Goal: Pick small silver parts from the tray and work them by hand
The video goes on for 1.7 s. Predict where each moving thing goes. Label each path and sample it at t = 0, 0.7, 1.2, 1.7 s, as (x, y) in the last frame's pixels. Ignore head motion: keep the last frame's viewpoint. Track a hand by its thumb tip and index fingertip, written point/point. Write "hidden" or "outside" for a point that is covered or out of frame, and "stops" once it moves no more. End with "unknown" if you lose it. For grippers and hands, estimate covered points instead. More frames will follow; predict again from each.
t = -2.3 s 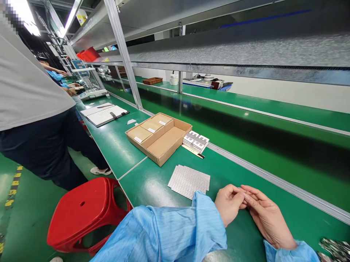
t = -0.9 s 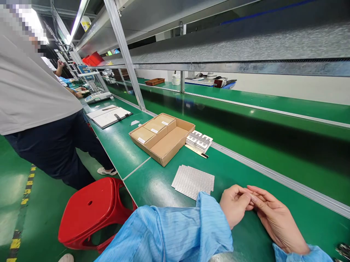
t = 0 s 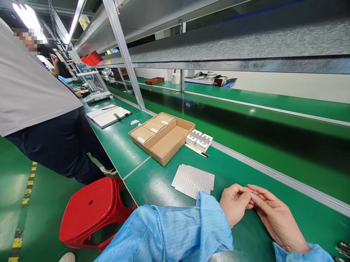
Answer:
left hand: (257, 192)/(252, 197) (256, 192)/(253, 196) (255, 191)/(252, 197) (252, 188)/(246, 193)
right hand: (252, 194)/(248, 187) (252, 194)/(248, 186) (251, 194)/(248, 187) (245, 194)/(245, 188)

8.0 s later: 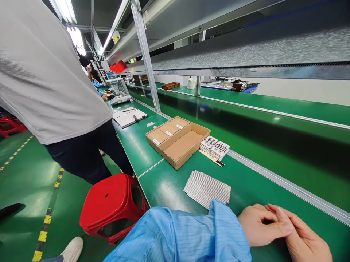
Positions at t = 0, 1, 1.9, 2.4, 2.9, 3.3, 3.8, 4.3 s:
stack of white grid-patterned sheets: (207, 190) (207, 190) (207, 190) (207, 190) (207, 190) (207, 190) (207, 190) (212, 196)
left hand: (294, 230)/(292, 229) (298, 231)/(290, 223) (291, 228)/(286, 221) (289, 227)/(287, 221) (298, 231)/(291, 227) (296, 231)/(291, 228) (300, 251)/(304, 242) (219, 200)/(216, 181)
right hand: (277, 215)/(270, 209) (271, 214)/(266, 207) (270, 214)/(271, 213) (268, 212)/(266, 207) (275, 213)/(267, 209) (279, 213)/(268, 210) (297, 213)/(277, 210) (294, 206)/(280, 212)

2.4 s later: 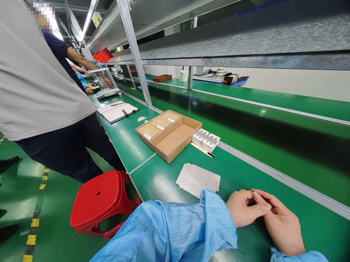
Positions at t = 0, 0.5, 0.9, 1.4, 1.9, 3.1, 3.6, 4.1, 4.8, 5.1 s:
stack of white grid-patterned sheets: (198, 180) (198, 180) (198, 180) (198, 180) (203, 186) (265, 256) (261, 251) (260, 250) (266, 258) (261, 250)
left hand: (272, 208)/(270, 203) (279, 211)/(273, 208) (278, 211)/(273, 209) (280, 228)/(283, 220) (210, 189)/(208, 171) (271, 253)/(268, 230) (269, 239)/(262, 223) (268, 238)/(262, 223) (263, 230)/(269, 228) (262, 228)/(264, 222)
right hand: (254, 196)/(253, 192) (260, 197)/(253, 194) (263, 197)/(254, 194) (278, 195)/(262, 194) (277, 189)/(265, 195) (279, 225)/(275, 228) (302, 227)/(299, 229) (331, 239)/(323, 239) (310, 241)/(292, 235) (305, 238)/(292, 231)

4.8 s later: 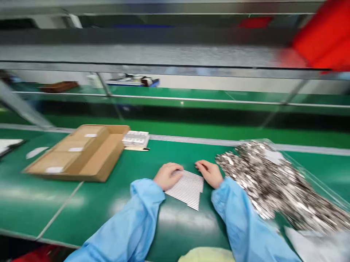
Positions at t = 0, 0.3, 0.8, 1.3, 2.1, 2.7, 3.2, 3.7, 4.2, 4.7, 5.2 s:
stack of white grid-patterned sheets: (185, 188) (177, 188) stops

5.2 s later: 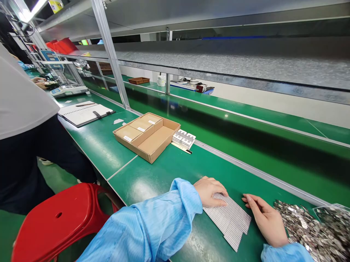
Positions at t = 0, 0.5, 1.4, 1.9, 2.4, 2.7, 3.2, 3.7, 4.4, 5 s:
left hand: (228, 208)/(228, 197) (228, 214)/(230, 199) (230, 216)/(230, 200) (229, 215)/(229, 200) (229, 214)/(229, 200) (229, 215)/(229, 200) (229, 215)/(229, 200) (228, 215)/(229, 199) (229, 214)/(229, 199) (228, 217)/(230, 201)

